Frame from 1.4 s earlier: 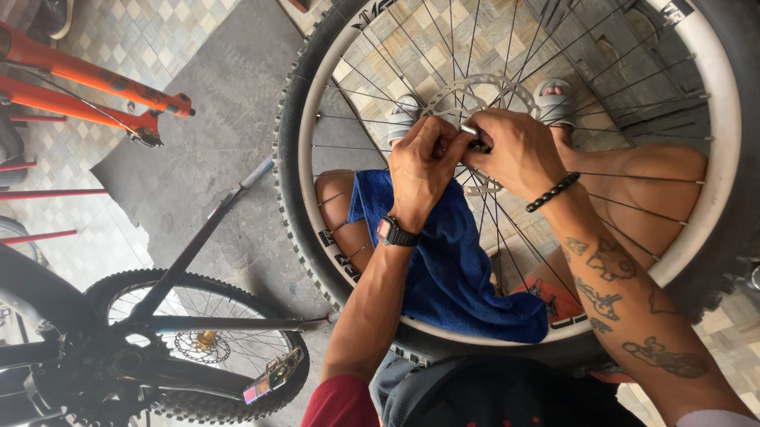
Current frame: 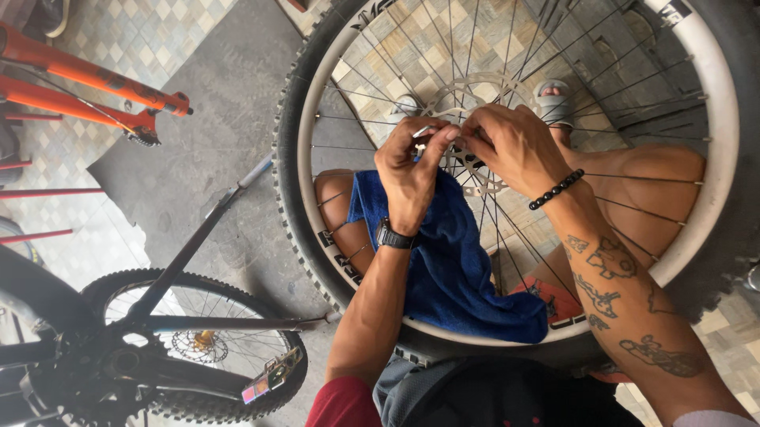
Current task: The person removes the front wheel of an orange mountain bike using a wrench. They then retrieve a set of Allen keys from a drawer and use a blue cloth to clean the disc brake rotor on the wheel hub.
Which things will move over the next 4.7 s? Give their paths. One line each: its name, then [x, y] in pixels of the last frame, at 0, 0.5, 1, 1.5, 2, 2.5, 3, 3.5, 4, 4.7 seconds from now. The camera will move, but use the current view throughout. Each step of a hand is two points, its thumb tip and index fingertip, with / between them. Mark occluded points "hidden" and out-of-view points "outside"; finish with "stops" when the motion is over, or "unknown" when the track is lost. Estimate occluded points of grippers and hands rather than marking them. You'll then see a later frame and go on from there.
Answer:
small silver Allen key: [425, 130] [420, 127] [454, 149] [472, 137] [469, 136] [488, 132] [481, 144] [463, 135] [437, 121] [484, 127]
left hand: [452, 131]/[443, 126] [446, 128]/[440, 124] [486, 142]/[478, 131] [483, 137]/[467, 135] [485, 137]/[467, 137] [484, 147]/[483, 129] [484, 147]/[478, 133] [487, 143]/[476, 133] [470, 125]/[461, 118] [508, 131]/[484, 131]
right hand: [460, 144]/[473, 132] [464, 142]/[468, 130] [541, 85]/[522, 87] [480, 150]/[487, 137] [481, 150]/[486, 137] [481, 149]/[497, 138] [479, 153]/[494, 140] [478, 152]/[491, 136] [519, 103]/[518, 107] [497, 143]/[503, 125]

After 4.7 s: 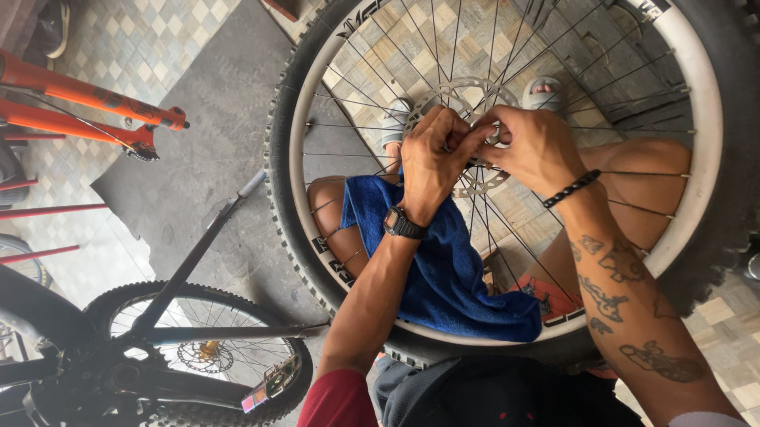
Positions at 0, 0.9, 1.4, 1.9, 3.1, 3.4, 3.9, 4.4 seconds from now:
small silver Allen key: [465, 130] [475, 118] [454, 93] [464, 101] [462, 106] [462, 105] [408, 106] [366, 109]
left hand: [488, 133]/[464, 134] [483, 133]/[471, 122] [462, 107]/[452, 95] [471, 114]/[461, 104] [481, 118]/[474, 105] [483, 115]/[454, 119] [424, 98]/[409, 108] [375, 96]/[368, 116]
right hand: [479, 145]/[485, 127] [478, 146]/[485, 126] [479, 146]/[479, 132] [558, 87]/[551, 82] [474, 123]/[476, 112] [474, 130]/[479, 115] [485, 103]/[488, 103] [577, 68]/[578, 86]

